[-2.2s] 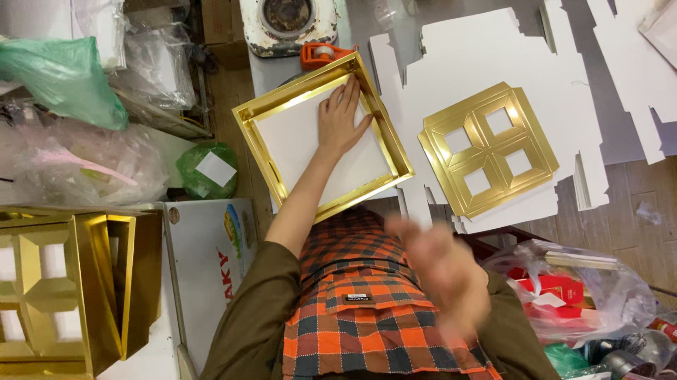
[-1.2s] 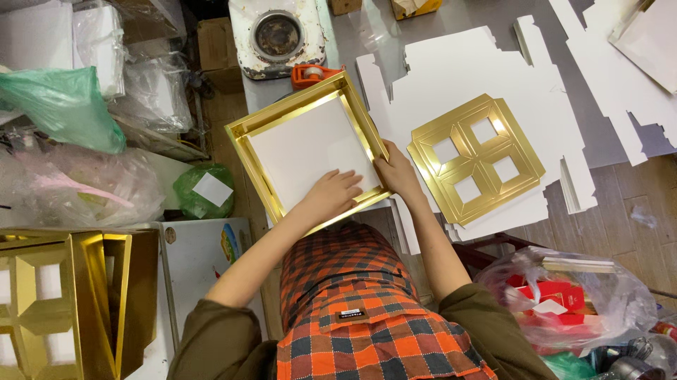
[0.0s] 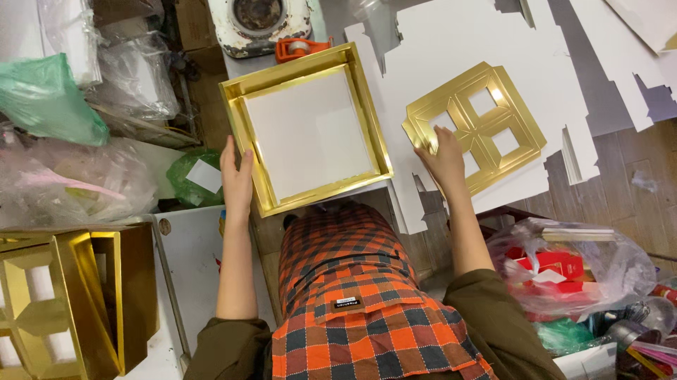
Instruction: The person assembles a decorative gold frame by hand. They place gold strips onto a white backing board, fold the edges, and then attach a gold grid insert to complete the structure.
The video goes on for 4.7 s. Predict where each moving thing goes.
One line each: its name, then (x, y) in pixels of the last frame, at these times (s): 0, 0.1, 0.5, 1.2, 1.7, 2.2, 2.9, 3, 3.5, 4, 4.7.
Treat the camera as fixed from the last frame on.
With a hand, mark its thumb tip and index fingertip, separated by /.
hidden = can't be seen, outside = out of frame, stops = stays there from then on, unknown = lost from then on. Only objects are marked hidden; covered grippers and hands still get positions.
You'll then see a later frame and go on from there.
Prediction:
gold four-window grid insert: (475, 130) (478, 130) (475, 129) (495, 49) (321, 173) (304, 184) (292, 211) (297, 211) (308, 211) (315, 217) (273, 225)
left hand: (247, 149)/(230, 136) (246, 152)/(227, 136) (277, 168)/(265, 153) (273, 154)/(254, 133) (243, 177)/(229, 169) (207, 165)/(200, 146) (344, 158)/(331, 110) (347, 156)/(332, 119) (321, 168)/(301, 137) (324, 185)/(305, 155) (304, 137)/(272, 89)
right hand: (414, 153)/(434, 130) (422, 169)/(445, 144) (433, 169)/(444, 156) (549, 92)/(582, 70) (413, 127)/(413, 119) (380, 137)/(380, 103) (350, 154)/(353, 117) (351, 150)/(352, 116) (363, 137)/(363, 132) (340, 159)/(340, 146) (338, 149)/(321, 117)

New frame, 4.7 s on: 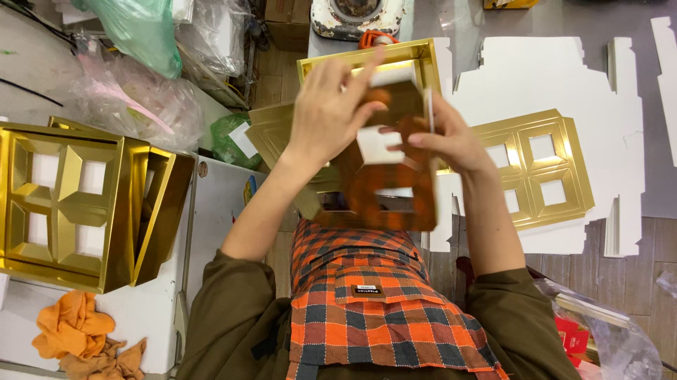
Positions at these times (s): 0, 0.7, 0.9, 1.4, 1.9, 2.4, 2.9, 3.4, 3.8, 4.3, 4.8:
gold four-window grid insert: (347, 169) (357, 182) (377, 181) (386, 179) (343, 172) (348, 180) (372, 181) (387, 180) (391, 179) (387, 182) (387, 160)
left hand: (385, 107)/(379, 50) (402, 144)/(389, 129) (369, 143)/(368, 103) (387, 139)/(366, 124) (381, 95)/(379, 60) (401, 135)/(395, 103) (396, 144)/(381, 111) (379, 145)/(370, 110) (372, 140)/(355, 128) (367, 146)/(359, 127) (371, 103)/(365, 60)
right hand: (409, 129)/(401, 96) (418, 125)/(424, 115) (446, 116)/(446, 118) (385, 141)/(395, 114) (399, 142)/(396, 119) (401, 142)/(413, 127) (443, 135)/(439, 125) (465, 131)/(464, 122) (458, 136)/(469, 119) (376, 146)/(386, 127) (391, 100)/(401, 99)

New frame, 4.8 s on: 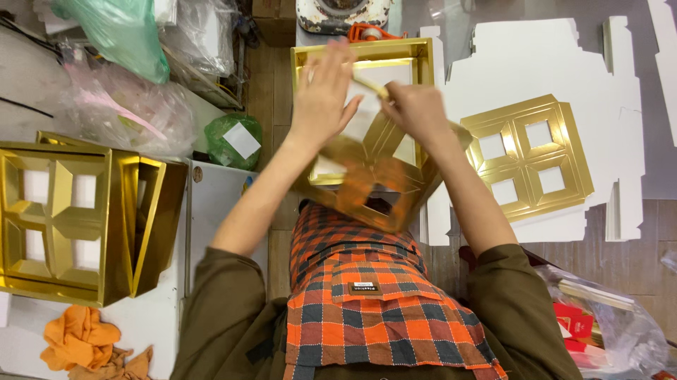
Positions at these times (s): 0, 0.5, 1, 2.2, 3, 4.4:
gold four-window grid insert: (379, 158) (342, 158) (353, 171) (377, 181) (337, 140) (364, 124)
left hand: (360, 101)/(351, 59) (367, 103)/(378, 67) (386, 116)/(387, 98) (353, 128)/(352, 115) (334, 71)/(334, 67) (403, 133)/(404, 124)
right hand: (380, 97)/(390, 96) (393, 106)/(415, 66) (397, 113)/(405, 102) (393, 121)/(394, 112) (397, 158)/(403, 135) (424, 97)/(457, 55)

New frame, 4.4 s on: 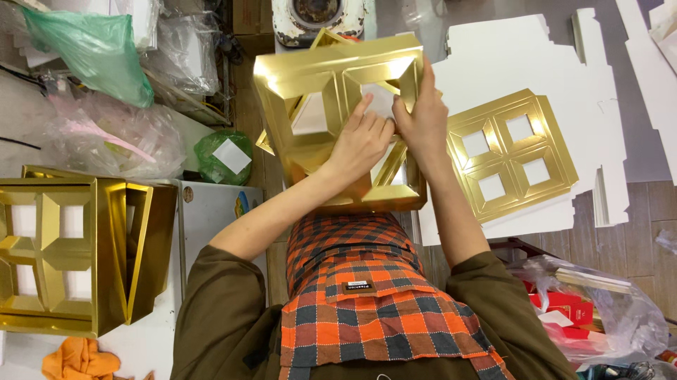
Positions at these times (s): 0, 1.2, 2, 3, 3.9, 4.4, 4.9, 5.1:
gold four-window grid insert: (344, 129) (356, 143) (326, 126) (325, 172) (350, 183) (370, 163) (378, 177) (377, 178)
left hand: (383, 133)/(383, 125) (366, 130)/(331, 105) (351, 130)/(350, 131) (367, 165)/(363, 166) (358, 151)/(369, 140) (346, 149)/(359, 135) (351, 160)/(347, 165) (352, 163)/(368, 149)
right hand: (400, 98)/(426, 55) (413, 115)/(414, 97) (385, 130)/(397, 93) (378, 128)/(381, 121) (403, 140)/(402, 127) (379, 95)/(383, 94) (366, 111)/(369, 111) (369, 108)/(377, 111)

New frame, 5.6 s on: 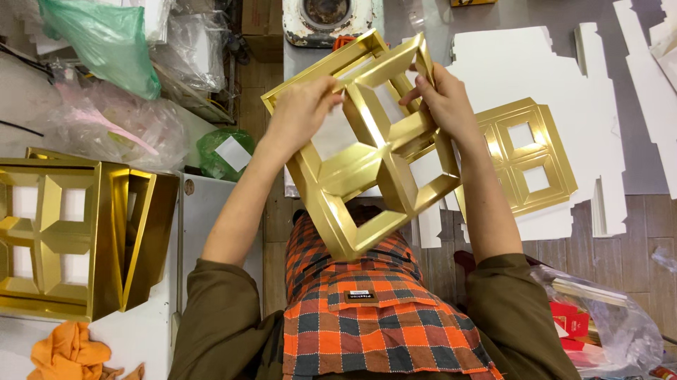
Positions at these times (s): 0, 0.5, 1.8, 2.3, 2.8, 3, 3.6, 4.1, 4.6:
gold four-window grid insert: (379, 148) (363, 111) (382, 89) (402, 93) (413, 103) (418, 107) (394, 104) (352, 111) (336, 112)
left hand: (341, 95)/(336, 77) (289, 79)/(258, 42) (362, 134)/(346, 83) (377, 125)/(371, 92) (389, 130)/(376, 108) (365, 134)/(361, 116) (339, 133)/(337, 123) (314, 137)/(307, 130) (276, 143)/(285, 138)
right hand: (418, 75)/(411, 62) (428, 50)/(423, 36) (470, 73)/(418, 63) (405, 120)/(387, 109) (365, 153)/(364, 129) (378, 134)/(373, 119) (444, 123)/(443, 96) (419, 161)/(422, 89) (398, 156)/(400, 107)

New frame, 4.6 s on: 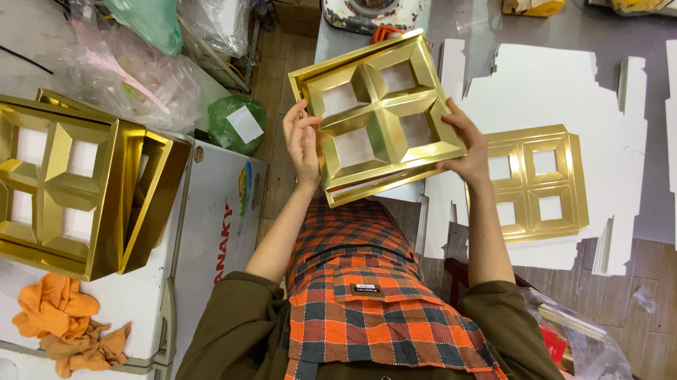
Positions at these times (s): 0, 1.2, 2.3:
left hand: (311, 128)/(321, 124) (330, 176)/(324, 137) (334, 132)/(307, 101)
right hand: (433, 165)/(445, 114) (402, 180)/(414, 140) (433, 131)/(454, 110)

